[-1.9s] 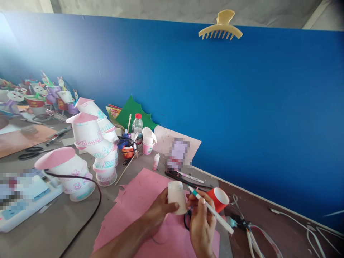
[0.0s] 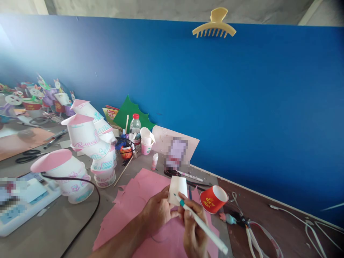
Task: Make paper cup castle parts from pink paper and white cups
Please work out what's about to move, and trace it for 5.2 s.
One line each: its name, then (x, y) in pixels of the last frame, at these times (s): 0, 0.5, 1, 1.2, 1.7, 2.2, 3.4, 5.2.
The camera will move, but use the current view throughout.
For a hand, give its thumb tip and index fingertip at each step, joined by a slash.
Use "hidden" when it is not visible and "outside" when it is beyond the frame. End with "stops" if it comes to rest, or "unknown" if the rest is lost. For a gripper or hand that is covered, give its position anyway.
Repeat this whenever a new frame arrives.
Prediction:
white paper cup: (178, 191) (175, 188) (174, 187) (174, 187) (174, 187) (174, 187) (171, 184) (168, 180)
white marker with teal tip: (202, 225) (200, 218) (199, 216) (199, 216) (198, 216) (201, 214) (206, 205) hidden
left hand: (172, 194)/(178, 191) (175, 197)/(177, 181) (175, 197)/(177, 182) (175, 197)/(176, 180) (174, 196)/(177, 183) (176, 197)/(176, 181) (169, 190)/(172, 181) (165, 185)/(168, 180)
right hand: (186, 212)/(182, 204) (187, 205)/(184, 199) (187, 203)/(184, 198) (186, 204)/(184, 198) (186, 204)/(183, 199) (188, 202)/(185, 197) (192, 194)/(189, 197) unknown

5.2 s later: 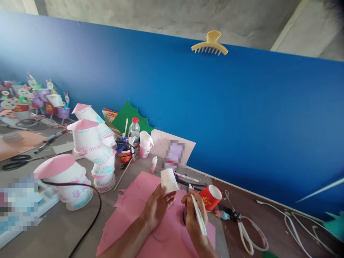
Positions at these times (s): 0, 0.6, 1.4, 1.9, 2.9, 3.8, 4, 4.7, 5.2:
white paper cup: (169, 181) (163, 180) (164, 182) (161, 180) (165, 184) (178, 206) stops
white marker with teal tip: hidden (190, 215) (186, 206) (180, 195) (184, 178) (193, 222) (187, 227) (184, 229) (199, 231)
white marker with pink tip: (188, 178) (188, 178) (188, 178) (188, 178) hidden (185, 205) (181, 212) stops
white and teal marker cap: hidden hidden hidden hidden hidden (179, 194) (175, 200) stops
left hand: (166, 186)/(169, 182) (162, 182)/(166, 179) (163, 182)/(167, 180) (160, 181)/(165, 179) (170, 192)/(161, 177) (178, 208)/(176, 194) (180, 202)/(181, 202) (175, 193)/(177, 197) (177, 200)/(180, 205)

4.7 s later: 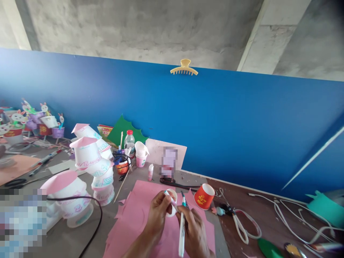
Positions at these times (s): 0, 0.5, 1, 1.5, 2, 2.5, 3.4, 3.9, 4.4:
white marker with teal tip: (182, 226) (194, 224) (194, 217) (190, 234) (192, 234) (190, 230) (191, 234) (190, 192) (186, 182)
white marker with pink tip: (178, 210) (176, 207) (182, 199) (177, 231) (175, 223) (173, 220) (178, 217) (188, 193) (180, 177)
white and teal marker cap: (170, 197) (169, 196) (149, 181) (164, 192) (169, 198) (171, 201) (174, 205) (189, 180) hidden
left hand: (170, 194)/(173, 198) (171, 198)/(175, 203) (150, 180)/(152, 179) (162, 188)/(166, 192) (169, 195)/(172, 200) (173, 199)/(173, 200) (174, 206)/(177, 207) (168, 197)/(162, 187) (172, 211)/(165, 188)
right hand: (180, 214)/(175, 210) (177, 209)/(174, 215) (184, 205)/(183, 206) (177, 240)/(176, 233) (183, 227)/(174, 229) (181, 223)/(172, 220) (185, 226)/(176, 230) (186, 192)/(188, 185) (180, 178)/(185, 173)

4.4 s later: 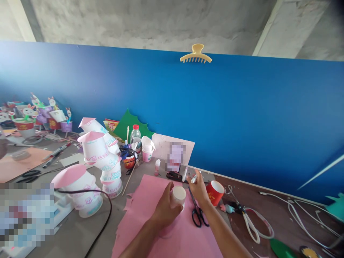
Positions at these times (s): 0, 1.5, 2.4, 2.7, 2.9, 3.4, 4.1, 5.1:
white paper cup: (178, 198) (182, 192) (169, 187) (164, 185) (163, 185) (171, 189) (178, 189) (180, 188)
white marker with teal tip: (195, 178) (201, 211) (167, 206) (167, 206) (167, 206) (168, 208) stops
white marker with pink tip: (185, 174) (185, 174) (193, 172) (193, 169) (194, 167) (201, 216) stops
left hand: (180, 206)/(173, 183) (175, 189)/(179, 188) (170, 184)/(171, 184) (168, 183)/(168, 183) (166, 182)/(168, 182) (169, 185)/(171, 183) (174, 188)/(177, 187) (175, 189)/(177, 185)
right hand: (188, 174)/(193, 169) (196, 205)/(193, 196) (190, 178)/(189, 174) (186, 170)/(189, 167) (195, 170)/(191, 167) (192, 206)/(192, 204) (190, 217)/(185, 206) (188, 213)/(184, 206)

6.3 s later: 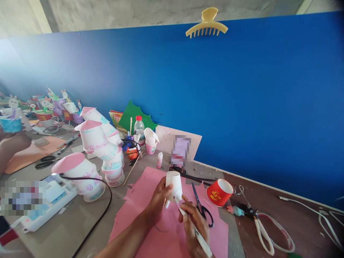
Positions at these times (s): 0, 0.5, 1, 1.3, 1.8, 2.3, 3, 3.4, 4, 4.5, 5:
white marker with pink tip: (195, 228) (197, 224) (200, 225) (201, 223) (200, 222) (199, 223) (199, 221) (200, 224) (201, 222) stops
right hand: (185, 214)/(180, 209) (188, 208)/(184, 200) (193, 209)/(187, 203) (196, 209)/(187, 203) (196, 208)/(187, 203) (194, 209)/(187, 203) (193, 207)/(187, 201) (194, 211)/(186, 206) (194, 208)/(187, 203) (198, 208)/(189, 202) (195, 209)/(187, 206)

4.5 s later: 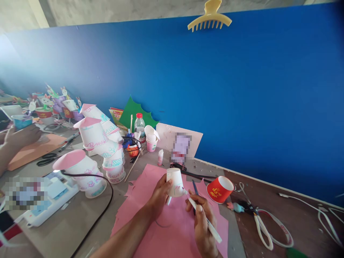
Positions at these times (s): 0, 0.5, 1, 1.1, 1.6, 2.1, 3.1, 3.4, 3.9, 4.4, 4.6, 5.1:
left hand: (173, 179)/(177, 177) (172, 178)/(176, 178) (173, 178)/(177, 178) (173, 178)/(177, 178) (171, 177)/(175, 179) (171, 177)/(177, 181) (171, 178)/(176, 184) (172, 179)/(177, 183) stops
right hand: (198, 205)/(190, 199) (195, 206)/(187, 202) (199, 202)/(191, 198) (199, 201)/(191, 198) (195, 208)/(186, 206) (199, 203)/(190, 199) (199, 204)/(191, 199) (200, 202)/(192, 198) (198, 206)/(190, 200) stops

